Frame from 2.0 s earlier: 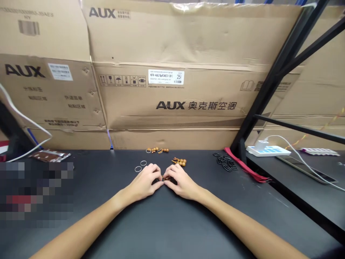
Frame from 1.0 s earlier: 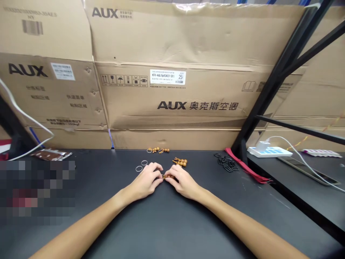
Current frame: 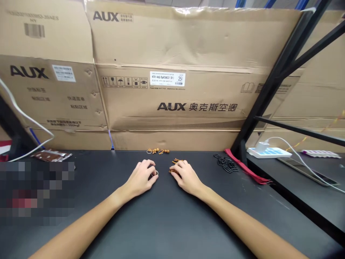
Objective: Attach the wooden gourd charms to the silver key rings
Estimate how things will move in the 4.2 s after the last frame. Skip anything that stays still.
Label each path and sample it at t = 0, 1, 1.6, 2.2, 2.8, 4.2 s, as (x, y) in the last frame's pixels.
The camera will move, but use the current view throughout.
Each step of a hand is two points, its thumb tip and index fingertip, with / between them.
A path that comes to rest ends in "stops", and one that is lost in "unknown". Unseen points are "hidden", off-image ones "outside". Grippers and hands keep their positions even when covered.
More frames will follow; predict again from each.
silver key ring: (156, 173) (134, 168) stops
wooden gourd charm: (156, 150) (156, 150) (160, 160) (170, 177) stops
silver key ring: (149, 152) (149, 152) (164, 165) (164, 179) stops
left hand: (157, 175)/(154, 178) (161, 164)/(161, 162) (164, 175)/(164, 172) (164, 183)/(165, 182) (163, 180)/(164, 183) (164, 179)/(164, 184)
right hand: (172, 172)/(170, 171) (173, 168)/(171, 165) (172, 170)/(168, 165) (172, 179)/(171, 179) (170, 176)/(170, 178) (171, 177)/(170, 180)

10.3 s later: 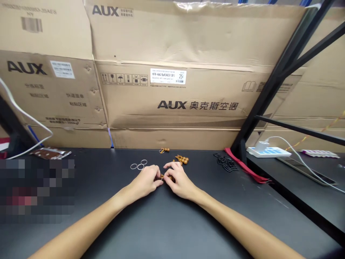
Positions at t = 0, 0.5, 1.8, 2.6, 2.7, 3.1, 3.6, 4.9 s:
wooden gourd charm: (165, 176) (168, 170) (173, 166) (175, 165) hidden hidden hidden hidden
silver key ring: (161, 178) (165, 178) hidden (149, 164) stops
wooden gourd charm: (167, 150) (167, 150) (167, 150) (166, 166) (169, 173) (167, 177) (170, 175) (166, 178)
silver key ring: (162, 151) (162, 151) (162, 151) (166, 174) (165, 180) stops
left hand: (161, 180)/(159, 180) (165, 179)/(163, 185) (162, 161)/(164, 161) (163, 178)/(162, 180) (161, 181)/(160, 185) (157, 181)/(157, 184) (158, 182)/(166, 181) (161, 182)/(162, 185)
right hand: (166, 177)/(166, 181) (171, 170)/(171, 174) (174, 171)/(169, 167) (175, 167)/(175, 168) (173, 169)/(173, 171) (166, 179)/(165, 177) (171, 176)/(170, 176) (167, 179)/(166, 180)

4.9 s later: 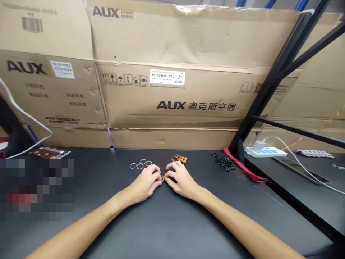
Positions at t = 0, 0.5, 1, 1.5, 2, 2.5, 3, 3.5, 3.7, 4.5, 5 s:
wooden gourd charm: (165, 177) (166, 177) (169, 183) (170, 181) (166, 183) (166, 176) (164, 176) (165, 177) (164, 178) (165, 177) (168, 174)

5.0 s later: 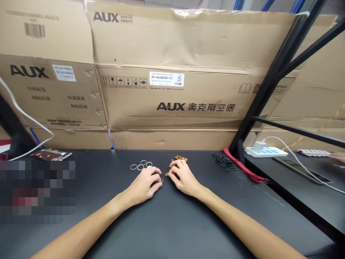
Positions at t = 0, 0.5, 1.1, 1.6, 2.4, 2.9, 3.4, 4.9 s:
wooden gourd charm: (168, 174) (172, 171) (175, 164) (176, 163) (181, 165) stops
silver key ring: (161, 181) (147, 169) hidden hidden (140, 166) (137, 163) stops
left hand: (160, 183)/(160, 186) (154, 173)/(151, 161) (148, 166)/(150, 160) (149, 168)/(148, 160) (160, 184)/(159, 171) (157, 180)/(156, 168) stops
right hand: (170, 173)/(170, 176) (165, 179)/(169, 162) (174, 166)/(172, 160) (174, 166)/(173, 159) (164, 185)/(162, 169) stops

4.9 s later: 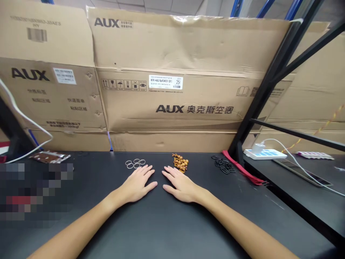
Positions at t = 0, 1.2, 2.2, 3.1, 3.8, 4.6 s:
silver key ring: (142, 162) (158, 181) (154, 179) (157, 179) (159, 181) (160, 181)
wooden gourd charm: (181, 168) (166, 178) (171, 181) (165, 186) (164, 191) (165, 186)
left hand: (157, 184)/(156, 172) (157, 185)/(161, 184) (154, 180)/(155, 184) (155, 179)/(156, 185) (159, 180)/(158, 188) (159, 180)/(159, 190)
right hand: (164, 187)/(163, 172) (172, 181)/(161, 174) (171, 182)/(168, 182) (163, 181)/(163, 184) (160, 182)/(164, 182) (164, 180)/(165, 181)

